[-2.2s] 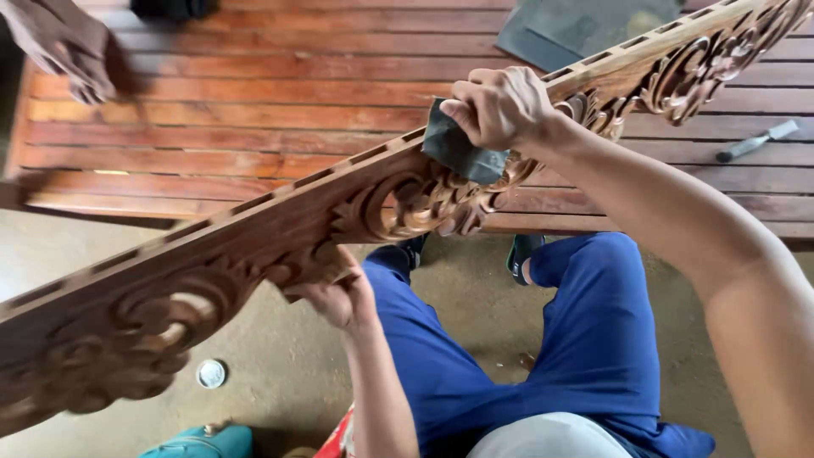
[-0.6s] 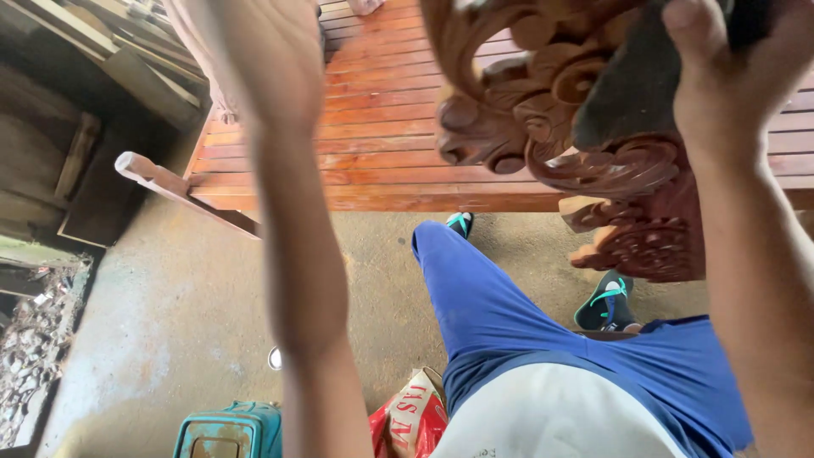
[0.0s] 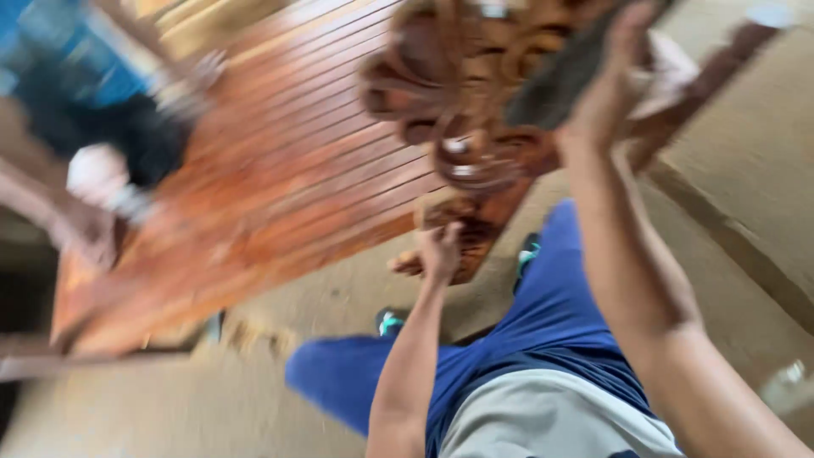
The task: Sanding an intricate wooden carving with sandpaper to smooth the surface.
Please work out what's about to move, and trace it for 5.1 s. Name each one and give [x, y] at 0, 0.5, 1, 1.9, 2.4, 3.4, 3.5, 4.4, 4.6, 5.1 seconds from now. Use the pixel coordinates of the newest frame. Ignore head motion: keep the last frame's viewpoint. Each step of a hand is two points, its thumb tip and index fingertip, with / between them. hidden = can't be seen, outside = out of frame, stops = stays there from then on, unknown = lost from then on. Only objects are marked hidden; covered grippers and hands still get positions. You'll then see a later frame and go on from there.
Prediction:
long carved wooden panel: [496, 70] outside [572, 134] [529, 190] [377, 348] [447, 305] [453, 285] [466, 272] [477, 250] [478, 251]
folded piece of sandpaper: [566, 76] [600, 28] [577, 165] [623, 182] [321, 313] [425, 303] [433, 291] [434, 296] [426, 264] [440, 304]
left hand: [453, 221]/[451, 234] [378, 176]/[356, 199] unknown
right hand: [630, 18]/[623, 20] outside/[650, 26] [624, 148]/[600, 162] [601, 191]/[618, 198] [316, 315]/[312, 313] [431, 307]/[405, 304] [432, 302]/[415, 297] [431, 300]/[412, 295] [433, 279]/[416, 272] [436, 314]/[420, 313]

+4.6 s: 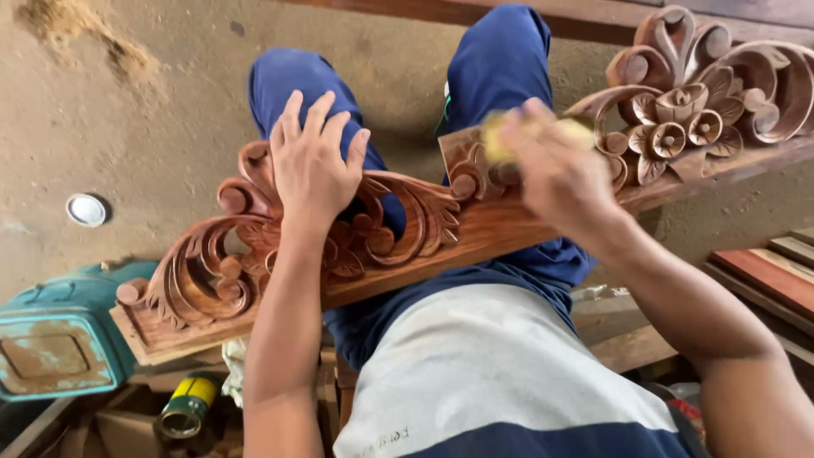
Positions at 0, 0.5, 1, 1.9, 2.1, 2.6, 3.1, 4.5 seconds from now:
long carved wooden panel: [623, 153] [625, 154] [603, 161] [613, 156] [613, 156] [604, 158] [592, 177] [602, 132]
folded piece of sandpaper: [534, 136] [533, 209] [509, 197] [511, 186] [501, 194] [467, 164] [470, 169] [584, 187]
left hand: [367, 138]/[345, 123] [365, 136]/[345, 123] [363, 135]/[346, 125] [487, 215]/[482, 195] [490, 205]/[492, 206] [388, 163]/[376, 175] stops
right hand: [534, 166]/[508, 139] [521, 221]/[491, 205] [503, 207]/[469, 192] [510, 203]/[522, 202] [492, 208]/[498, 179] [474, 170]/[475, 163] [481, 174]/[459, 169] [552, 172]/[558, 160]

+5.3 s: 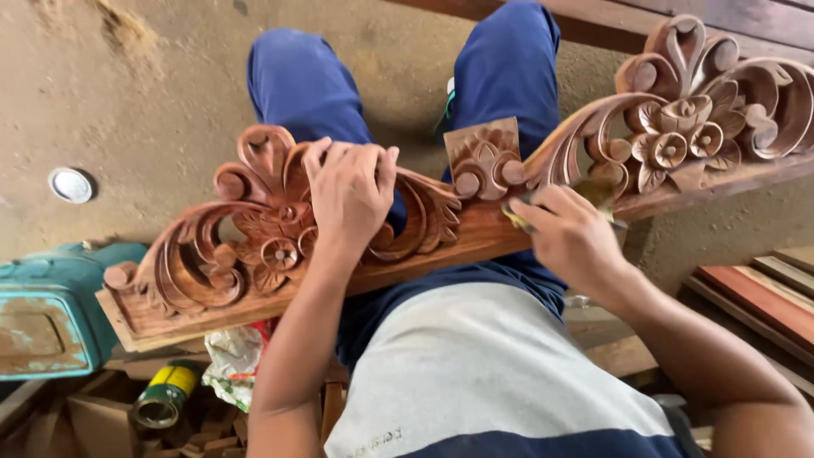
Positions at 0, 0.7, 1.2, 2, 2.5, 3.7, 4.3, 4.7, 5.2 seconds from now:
long carved wooden panel: [630, 159] [668, 138] [674, 146] [650, 154] [631, 159] [626, 153] [652, 156] [675, 157] [654, 155]
folded piece of sandpaper: [566, 204] [586, 109] [592, 111] [538, 186] [559, 197] [554, 204] [571, 194] [578, 227] [506, 205]
left hand: [393, 149]/[378, 165] [389, 150]/[378, 161] [389, 150]/[379, 162] [396, 151]/[384, 152] [397, 152]/[385, 157] [396, 152]/[384, 157] [396, 157]/[385, 164] [491, 199]/[492, 160] [504, 239]/[523, 211]
right hand: [539, 207]/[513, 195] [560, 154]/[538, 152] [574, 154]/[543, 150] [534, 221]/[509, 214] [520, 245]/[503, 239] [511, 227]/[508, 210] [515, 214]/[517, 213] [608, 211]/[602, 211] [721, 79]/[743, 83]

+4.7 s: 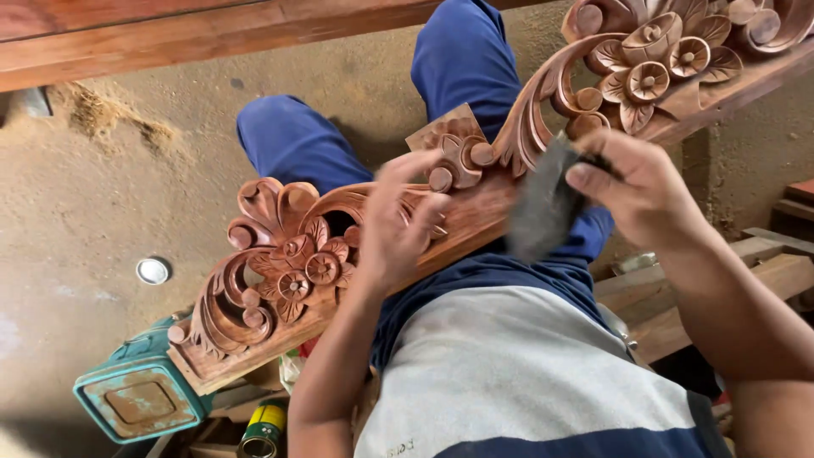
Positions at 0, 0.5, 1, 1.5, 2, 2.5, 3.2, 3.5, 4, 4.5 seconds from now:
long carved wooden panel: [623, 102] [630, 99] [621, 90] [608, 100] [620, 99] [630, 92] [651, 78] [658, 73] [658, 83] [698, 76]
folded piece of sandpaper: [549, 197] [483, 193] [484, 193] [471, 183] [471, 174] [479, 168] [545, 144] [545, 173] [623, 191] [591, 207]
left hand: [442, 195]/[440, 158] [492, 225]/[501, 195] [502, 229]/[497, 189] [483, 205]/[496, 174] [478, 202]/[496, 172] [493, 189]/[511, 165] [465, 131]/[463, 125] [537, 185]/[523, 148] [489, 111]/[461, 97] [489, 130]/[466, 109]
right hand: [573, 174]/[570, 175] [675, 1]/outside [671, 11]/[681, 16] [644, 28]/[650, 28] [664, 20]/[668, 35] unknown

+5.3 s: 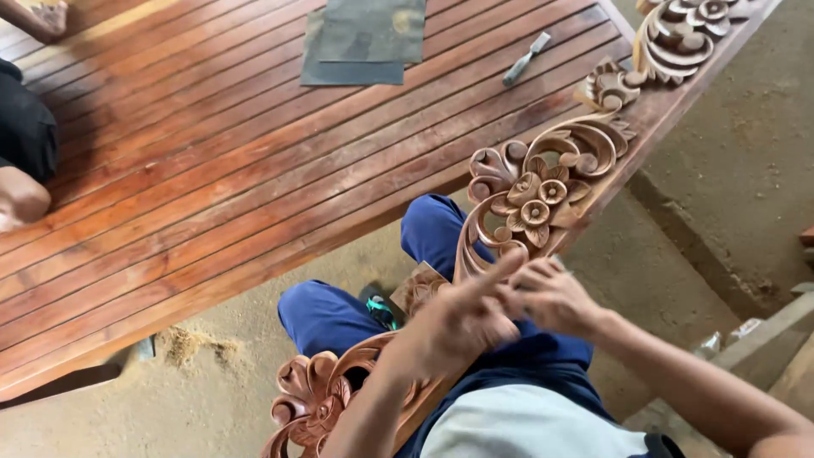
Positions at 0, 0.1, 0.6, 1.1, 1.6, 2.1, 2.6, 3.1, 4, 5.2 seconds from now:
long carved wooden panel: [537, 210] [537, 210] [542, 203] [528, 201] stops
folded piece of sandpaper: [541, 274] [530, 283] [517, 304] [520, 282] [535, 262] [547, 265] [504, 283] [536, 252] [527, 262] [634, 183]
left hand: [505, 334]/[512, 268] [550, 400]/[568, 273] [424, 281]/[411, 275] [402, 269]/[396, 276] [283, 395]/[350, 339] [428, 242]/[418, 235] [425, 238]/[414, 241] [429, 238]/[416, 238] [432, 244]/[417, 247] [437, 259]/[421, 236]
right hand: [523, 305]/[499, 303] [532, 306]/[505, 299] [526, 305]/[498, 302] [529, 286]/[497, 284] [529, 276]/[510, 268] [542, 279]/[512, 272] [497, 293]/[476, 293] [513, 281]/[496, 282] [523, 293]/[496, 294] [611, 200]/[597, 184]

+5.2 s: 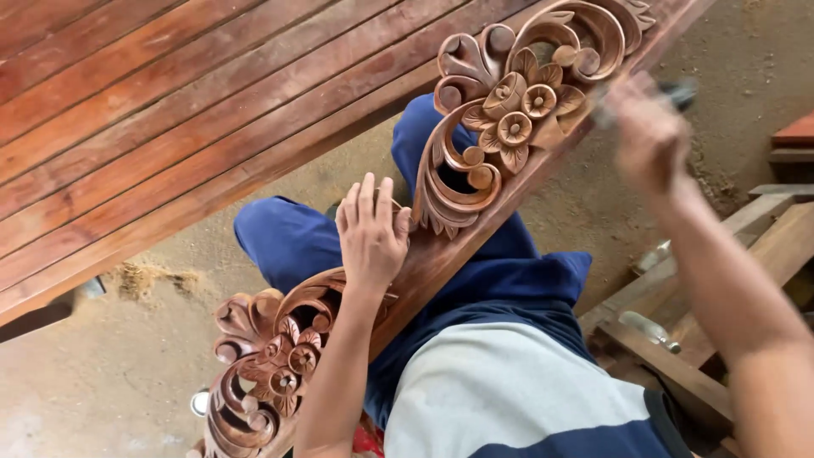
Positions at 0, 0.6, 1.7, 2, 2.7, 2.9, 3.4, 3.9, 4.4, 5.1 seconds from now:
long carved wooden panel: [515, 127] [504, 122] [508, 122] [509, 125] [508, 128] [506, 126] [505, 123] [501, 132] [499, 141] [508, 126]
folded piece of sandpaper: [642, 102] [496, 192] [518, 187] [525, 182] [552, 150] [555, 148] [505, 150] [568, 167] [465, 259] [515, 98]
left hand: [404, 210]/[383, 181] [444, 299]/[431, 255] [444, 298]/[428, 256] [439, 282]/[427, 248] [418, 237]/[390, 205] [419, 238]/[389, 204] [419, 242]/[390, 208] [424, 311]/[416, 282] [425, 297]/[416, 281] [382, 201]/[372, 206]
right hand: [613, 124]/[596, 104] [467, 216]/[444, 209] [485, 220]/[459, 216] [497, 213]/[471, 211] [512, 175]/[491, 171] [515, 177]/[491, 178] [464, 167]/[446, 163] [551, 148]/[552, 136] [473, 259]/[457, 254] [504, 105]/[496, 95]

